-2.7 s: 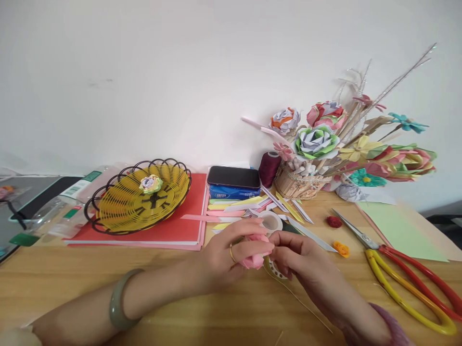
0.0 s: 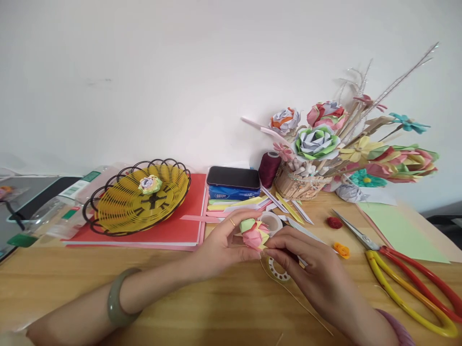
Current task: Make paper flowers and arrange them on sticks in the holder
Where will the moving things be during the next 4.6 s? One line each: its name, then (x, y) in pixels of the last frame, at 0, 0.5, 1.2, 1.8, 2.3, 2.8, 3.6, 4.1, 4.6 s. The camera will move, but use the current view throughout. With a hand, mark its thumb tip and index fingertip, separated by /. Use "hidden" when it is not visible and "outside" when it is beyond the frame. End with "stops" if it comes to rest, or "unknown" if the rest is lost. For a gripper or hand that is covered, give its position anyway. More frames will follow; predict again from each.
left hand: (262, 257)/(263, 215) (262, 260)/(265, 216) (263, 260)/(265, 220) (262, 257)/(263, 220) (264, 263)/(264, 222) (261, 262)/(263, 221) (264, 275)/(267, 227) (265, 280)/(267, 228) (263, 280)/(268, 226)
right hand: (268, 249)/(263, 258) (266, 250)/(263, 260) (261, 250)/(265, 264) (262, 250)/(260, 258) (260, 252)/(266, 262) (261, 250)/(265, 263) (258, 257)/(269, 267) (256, 259)/(269, 269) (259, 259)/(262, 270)

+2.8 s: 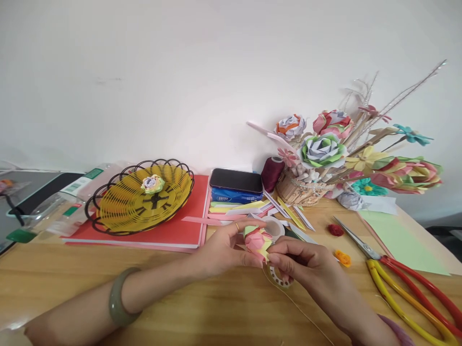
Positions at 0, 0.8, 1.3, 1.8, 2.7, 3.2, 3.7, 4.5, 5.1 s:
left hand: (265, 268)/(266, 226) (268, 282)/(270, 232) (269, 286)/(271, 233) (266, 286)/(272, 232) (265, 273)/(266, 226) (266, 280)/(270, 230) (267, 283)/(272, 231) (258, 247)/(265, 221) (261, 264)/(260, 215)
right hand: (265, 255)/(268, 269) (262, 262)/(272, 273) (260, 265)/(272, 276) (262, 265)/(265, 275) (262, 262)/(260, 272) (262, 265)/(262, 278) (257, 263)/(267, 278) (264, 252)/(261, 256) (273, 249)/(269, 240)

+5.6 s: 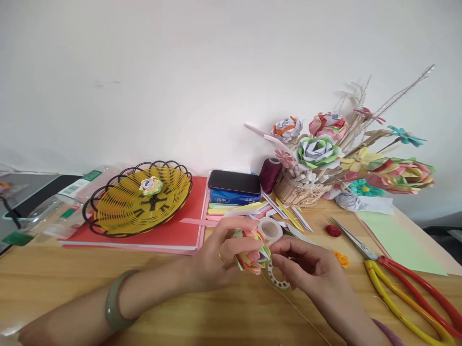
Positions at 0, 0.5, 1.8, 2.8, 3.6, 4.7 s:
pink, yellow and green paper flower: (253, 252) (256, 256) (255, 238) (256, 242) (255, 241) (254, 244)
left hand: (255, 260)/(267, 246) (258, 267)/(261, 231) (259, 253)/(266, 223) (255, 256)/(264, 219) (253, 251)/(267, 230) (254, 249)/(262, 241)
right hand: (268, 254)/(266, 264) (270, 255)/(272, 264) (275, 248)/(270, 245) (276, 243)/(275, 254) (274, 249)/(268, 252) (264, 246)/(264, 257)

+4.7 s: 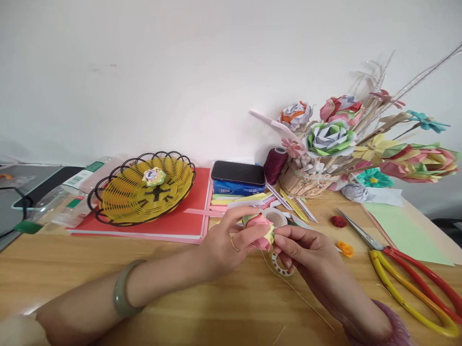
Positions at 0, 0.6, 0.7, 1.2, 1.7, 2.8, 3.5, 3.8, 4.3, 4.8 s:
left hand: (260, 238)/(269, 231) (257, 241)/(271, 233) (256, 242)/(271, 234) (255, 243)/(269, 233) (254, 244)/(269, 235) (258, 244)/(268, 239) (261, 244)/(268, 236) (258, 241)/(268, 237) stops
right hand: (271, 235)/(270, 246) (269, 237)/(271, 250) (268, 240)/(270, 249) (272, 235)/(271, 251) (274, 245)/(273, 255) (264, 251)/(271, 254) (263, 253)/(268, 254) (264, 249)/(266, 253) (264, 248)/(268, 252) (264, 245)/(267, 250)

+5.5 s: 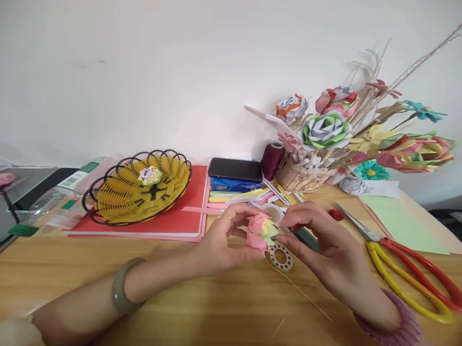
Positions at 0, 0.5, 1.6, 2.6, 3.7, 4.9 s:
left hand: (266, 259)/(261, 216) (260, 245)/(263, 223) (262, 242)/(262, 224) (247, 206)/(267, 227) (242, 214)/(262, 252) (252, 216)/(261, 213)
right hand: (280, 234)/(280, 231) (278, 236)/(282, 243) (277, 237)/(274, 232) (278, 231)/(270, 228) (266, 248)/(263, 232) (275, 238)/(270, 229)

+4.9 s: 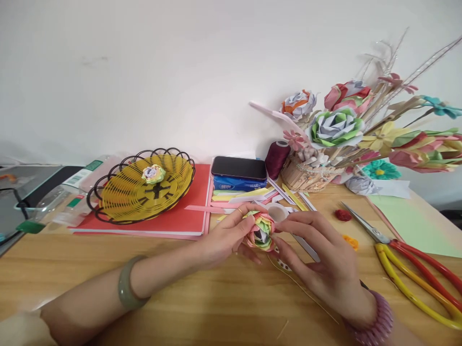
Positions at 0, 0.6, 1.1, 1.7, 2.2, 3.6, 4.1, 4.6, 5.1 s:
pink, yellow and green paper flower: (260, 232) (262, 233) (263, 229) (264, 232) (266, 236) (266, 225) (268, 228) (271, 232) (268, 228)
wooden toothpick: hidden hidden hidden hidden hidden (282, 235) (282, 242) (284, 246) (280, 241)
left hand: (258, 216)/(266, 213) (263, 225)/(270, 215) (268, 231)/(268, 211) (270, 244)/(269, 216) (253, 211)/(278, 228) (265, 244)/(282, 222) (265, 247)/(285, 229) (265, 254)/(281, 227) (266, 244)/(276, 224)
right hand: (281, 239)/(276, 230) (279, 230)/(277, 229) (284, 230)/(276, 224) (284, 231)/(280, 229) (284, 235)/(280, 236) (284, 234)/(280, 241) (284, 238)/(274, 249) (286, 241)/(278, 252) (287, 240)/(278, 242)

